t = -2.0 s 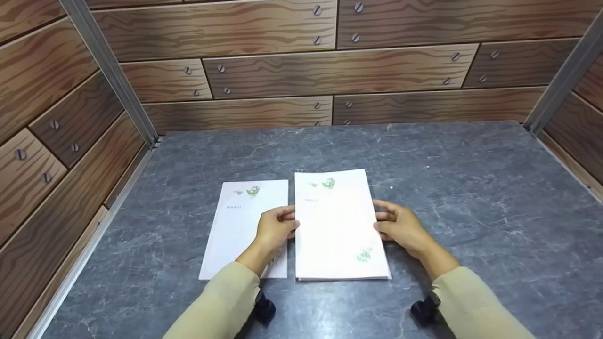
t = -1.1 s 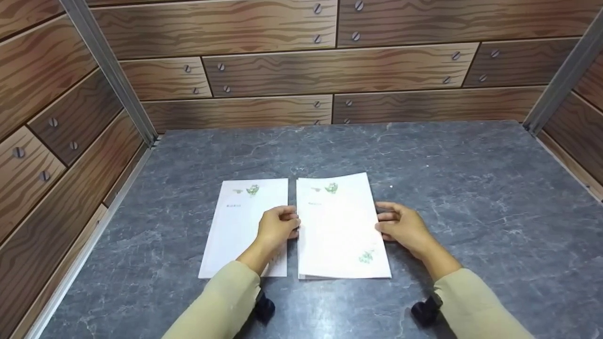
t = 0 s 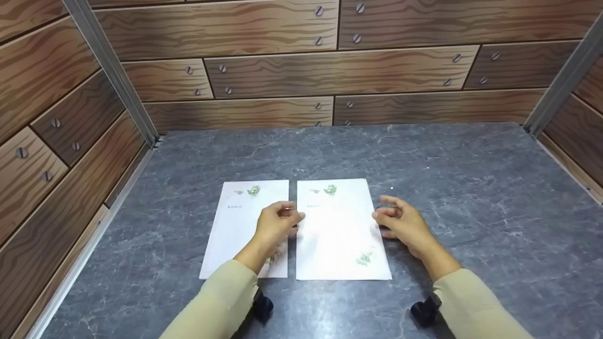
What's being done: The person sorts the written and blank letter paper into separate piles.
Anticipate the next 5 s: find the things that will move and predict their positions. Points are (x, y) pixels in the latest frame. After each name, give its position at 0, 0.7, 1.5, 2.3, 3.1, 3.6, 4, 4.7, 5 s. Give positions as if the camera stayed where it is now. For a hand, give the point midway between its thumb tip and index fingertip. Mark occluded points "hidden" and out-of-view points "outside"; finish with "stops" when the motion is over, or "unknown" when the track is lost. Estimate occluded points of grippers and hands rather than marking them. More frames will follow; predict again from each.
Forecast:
left hand: (309, 212) (303, 194) (273, 197) (245, 203) (226, 209) (226, 213) (224, 215) stops
right hand: (384, 208) (378, 190) (346, 193) (319, 205) (298, 216) (295, 221) stops

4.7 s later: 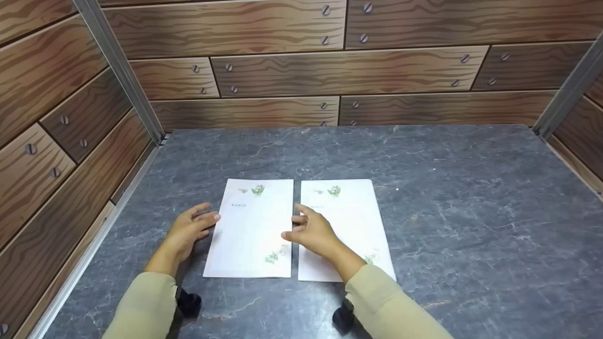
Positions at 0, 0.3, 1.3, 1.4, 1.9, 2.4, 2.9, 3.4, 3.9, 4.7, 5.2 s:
written letter paper with green floral print: (253, 227) (254, 227) (257, 223) (260, 221) (277, 216) (298, 216) (318, 217) (332, 220) (339, 223) (341, 226) (341, 229)
left hand: (225, 213) (225, 214) (232, 217) (234, 215) (249, 211) (270, 212) (289, 212) (301, 213) (308, 216) stops
right hand: (298, 221) (298, 220) (305, 217) (308, 216) (324, 211) (344, 212) (362, 212) (376, 215) (383, 217) (386, 221) (387, 221)

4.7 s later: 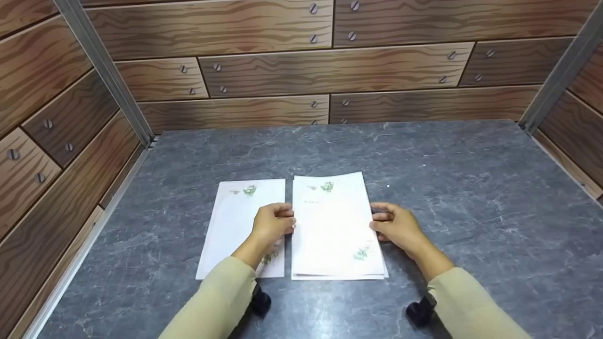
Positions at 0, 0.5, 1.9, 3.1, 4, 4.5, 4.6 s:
left hand: (302, 215) (301, 217) (272, 190) (226, 202) (220, 209) stops
right hand: (377, 217) (378, 218) (357, 191) (307, 207) (289, 220) stops

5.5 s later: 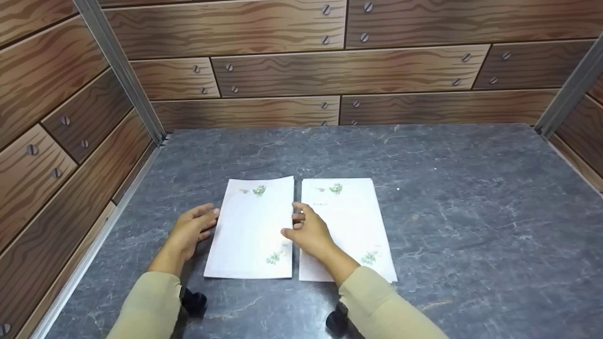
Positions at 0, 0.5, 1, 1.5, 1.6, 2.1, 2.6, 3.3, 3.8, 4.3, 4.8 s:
blank letter paper with green floral print: (254, 227) (252, 228) (254, 220) (267, 213) (271, 212) (295, 212) (318, 213) (349, 218) (372, 222) (393, 224) (412, 223)
left hand: (227, 211) (227, 219) (228, 216) (240, 210) (244, 209) (267, 209) (287, 211) (317, 213) (339, 217) (357, 218) (374, 220)
right hand: (297, 219) (300, 221) (301, 217) (314, 211) (317, 211) (340, 209) (361, 211) (392, 215) (414, 218) (434, 221) (452, 219)

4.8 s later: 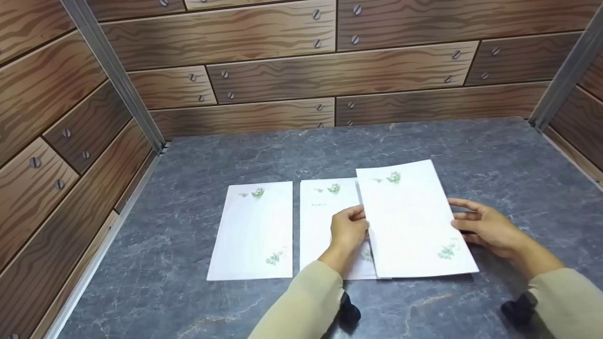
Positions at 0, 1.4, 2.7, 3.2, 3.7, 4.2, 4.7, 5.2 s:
blank letter paper with green floral print: (410, 219) (431, 225) stops
left hand: (372, 218) (394, 220) (392, 207) (363, 194) (320, 190) (291, 194) (265, 199) (245, 208)
right hand: (449, 214) (470, 219) (480, 200) (464, 193) (435, 189) (398, 193) (362, 197) (337, 202)

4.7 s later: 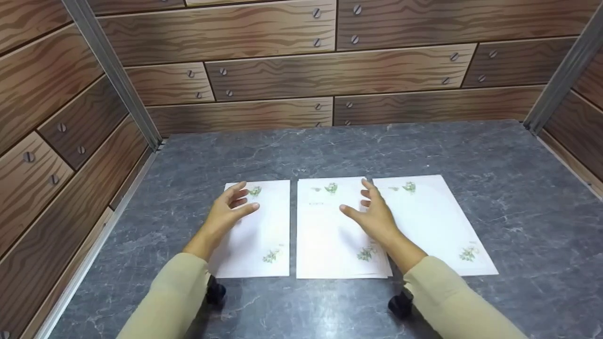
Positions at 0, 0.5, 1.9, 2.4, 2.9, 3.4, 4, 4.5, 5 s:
left hand: (263, 198) (242, 206) (230, 231) (231, 237) (232, 240) (232, 238) (231, 237) (225, 227) (228, 219)
right hand: (360, 196) (334, 201) (292, 229) (290, 235) (289, 236) (288, 236) (289, 235) (295, 223) (297, 215)

